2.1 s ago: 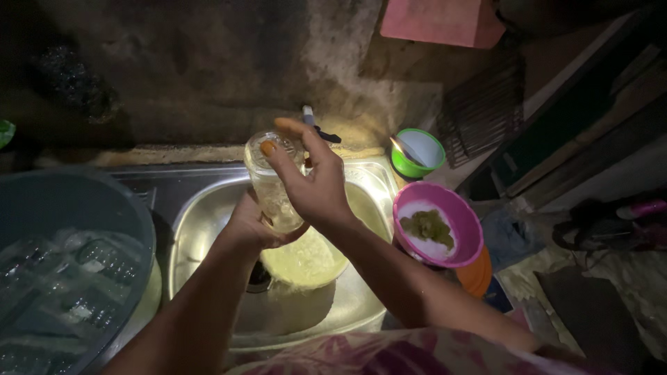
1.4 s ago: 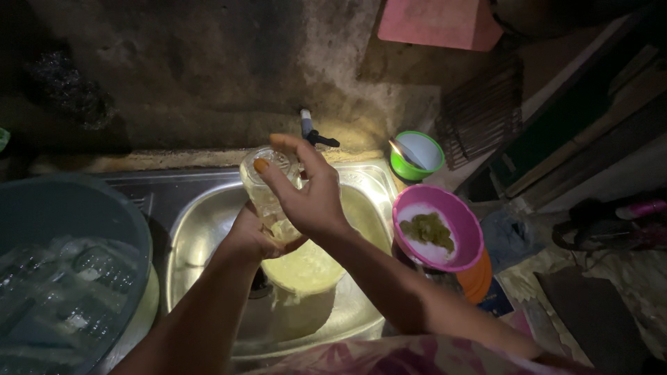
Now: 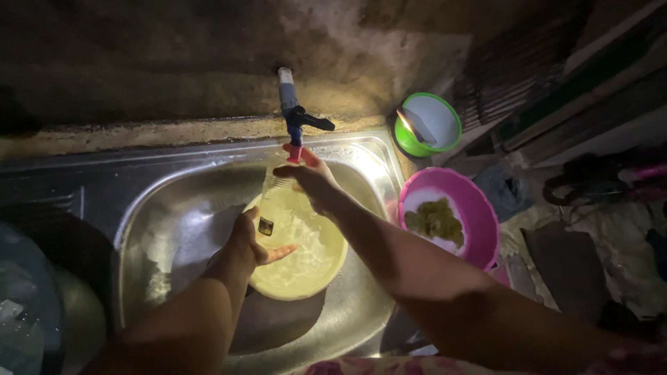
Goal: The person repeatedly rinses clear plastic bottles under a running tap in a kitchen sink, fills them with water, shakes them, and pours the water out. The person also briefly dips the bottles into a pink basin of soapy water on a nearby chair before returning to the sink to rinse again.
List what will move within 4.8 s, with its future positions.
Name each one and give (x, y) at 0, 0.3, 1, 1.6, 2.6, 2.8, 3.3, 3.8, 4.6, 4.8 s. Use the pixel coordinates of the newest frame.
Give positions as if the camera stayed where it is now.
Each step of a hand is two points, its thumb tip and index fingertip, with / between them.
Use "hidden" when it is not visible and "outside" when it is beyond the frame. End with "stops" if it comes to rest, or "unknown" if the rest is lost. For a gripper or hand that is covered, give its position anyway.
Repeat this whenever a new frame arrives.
clear plastic bottle: (277, 203) (292, 199) (232, 248) (228, 340) outside outside outside hidden hidden hidden
left hand: (256, 210)/(266, 219) (268, 202)/(277, 208) (243, 201)/(271, 201) (230, 271)/(255, 259) outside outside outside outside (266, 357)/(243, 310) (27, 369)/(40, 332)
right hand: (278, 172)/(284, 148) (288, 182)/(306, 149) (236, 300)/(182, 236) outside outside outside outside outside outside/(312, 323) outside/(136, 344)

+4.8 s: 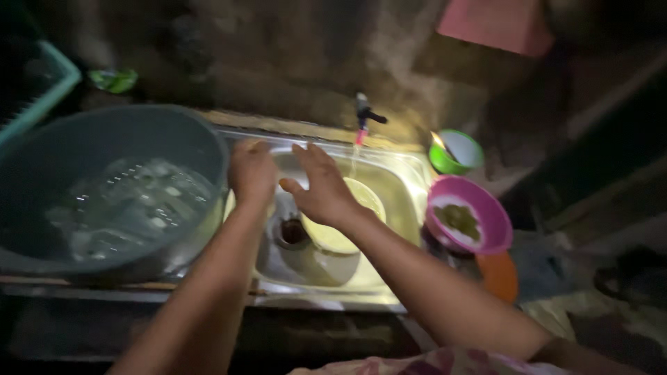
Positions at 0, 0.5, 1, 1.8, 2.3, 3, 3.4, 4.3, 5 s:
clear plastic bottle: hidden hidden (153, 213) (321, 170) (357, 166) (355, 158) (359, 165) (357, 174) (357, 174)
left hand: (259, 143)/(256, 144) (126, 217)/(123, 225) (123, 177)/(116, 191) (326, 143)/(332, 164) (360, 160)/(354, 168) (352, 149)/(355, 157) (344, 144)/(352, 154) (363, 162)/(352, 167) (363, 158)/(352, 165)
right hand: (285, 183)/(297, 147) (207, 226)/(210, 225) (177, 204)/(176, 192) (332, 156)/(326, 162) (369, 163)/(367, 164) (371, 151)/(370, 153) (372, 167)/(372, 164) (365, 188)/(370, 176) (364, 186)/(369, 174)

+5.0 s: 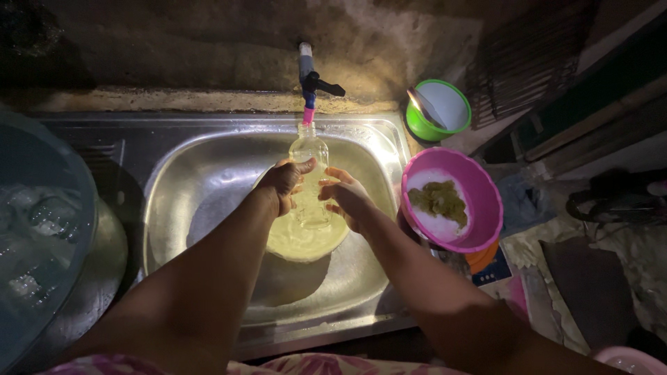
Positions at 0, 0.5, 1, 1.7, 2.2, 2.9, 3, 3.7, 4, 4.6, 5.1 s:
clear plastic bottle: (310, 177) (310, 177) (310, 178) (308, 181) (309, 180) (309, 181) (310, 181) (303, 175) (309, 184) (283, 202) (295, 201)
left hand: (315, 158)/(302, 161) (316, 161)/(305, 162) (317, 160)/(306, 162) (316, 162)/(298, 161) (315, 162)/(306, 161) (321, 167)/(311, 163) (320, 168)/(307, 163) (308, 162)/(285, 153) (260, 123)/(260, 142) (221, 190)/(261, 188) (253, 151)/(274, 162)
right hand: (322, 196)/(327, 171) (322, 198)/(326, 172) (321, 198)/(326, 171) (320, 199)/(324, 172) (320, 199)/(324, 173) (320, 199)/(323, 173) (321, 200)/(324, 173) (322, 194)/(327, 188) (341, 181)/(325, 187) (331, 156)/(352, 160) (349, 185)/(335, 189)

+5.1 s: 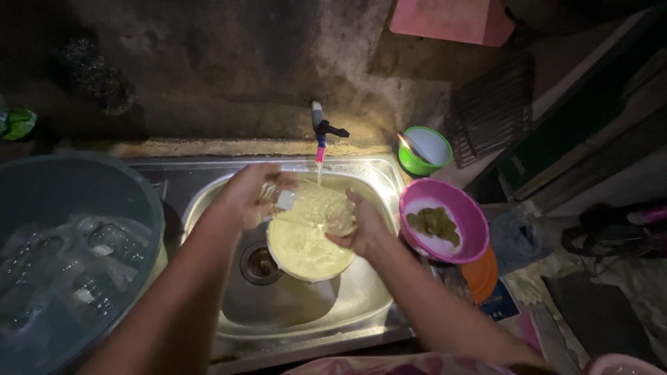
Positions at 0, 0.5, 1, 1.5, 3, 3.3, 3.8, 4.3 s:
clear plastic bottle: (308, 205) (295, 200) (304, 197) (284, 192) (299, 185) (284, 179) (295, 187) (284, 203)
left hand: (281, 164)/(294, 173) (247, 191)/(275, 189) (273, 142)/(288, 154) (227, 190)/(260, 183) (253, 130)/(258, 130) (230, 183)/(246, 176) (253, 137)/(243, 141) (231, 177)/(251, 187)
right hand: (349, 194)/(338, 201) (333, 173)/(334, 168) (341, 188)/(322, 194) (319, 166)/(330, 160) (338, 178)/(313, 183) (298, 153)/(321, 140) (337, 184)/(318, 196) (309, 188)/(316, 206)

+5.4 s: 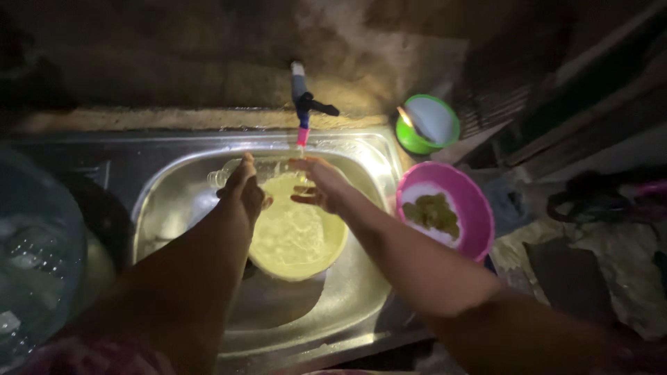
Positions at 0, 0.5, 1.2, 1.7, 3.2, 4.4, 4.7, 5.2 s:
clear plastic bottle: (266, 175) (277, 164) (300, 167) (257, 150) (307, 207) (300, 196) stops
left hand: (237, 157)/(240, 175) (257, 147)/(262, 163) (267, 132)/(294, 152) (225, 128)/(237, 137) (307, 157)/(311, 161) (314, 152)/(307, 148) stops
right hand: (292, 164)/(293, 160) (302, 146)/(313, 140) (308, 186)/(315, 150) (283, 142)/(290, 137) (308, 230)/(311, 209) (297, 229)/(303, 198) stops

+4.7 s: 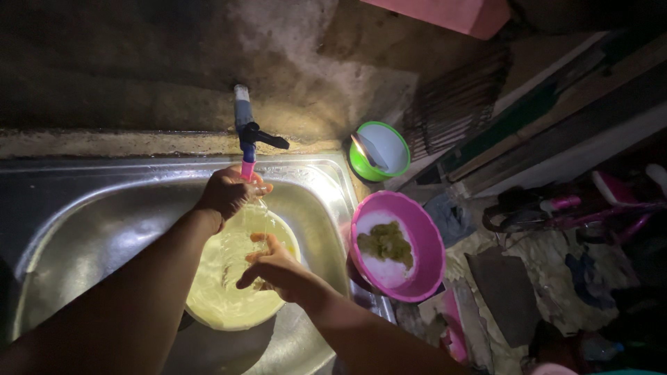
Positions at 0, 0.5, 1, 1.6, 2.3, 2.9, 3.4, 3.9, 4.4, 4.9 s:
clear plastic bottle: (246, 242) (245, 241) (252, 258) (233, 279) (221, 280) (143, 347) (129, 350) (159, 338) outside outside
left hand: (268, 189)/(260, 182) (271, 187)/(263, 183) (234, 202)/(238, 208) (170, 246)/(209, 247) (124, 244)/(134, 253) (169, 297)/(200, 292) (145, 300)/(177, 287) (105, 307)/(142, 297) (323, 310)/(311, 266) outside
right hand: (242, 282)/(252, 238) (241, 283)/(251, 239) (272, 306)/(271, 255) (299, 261)/(305, 222) (293, 255)/(282, 262) outside/(81, 373) outside outside outside outside

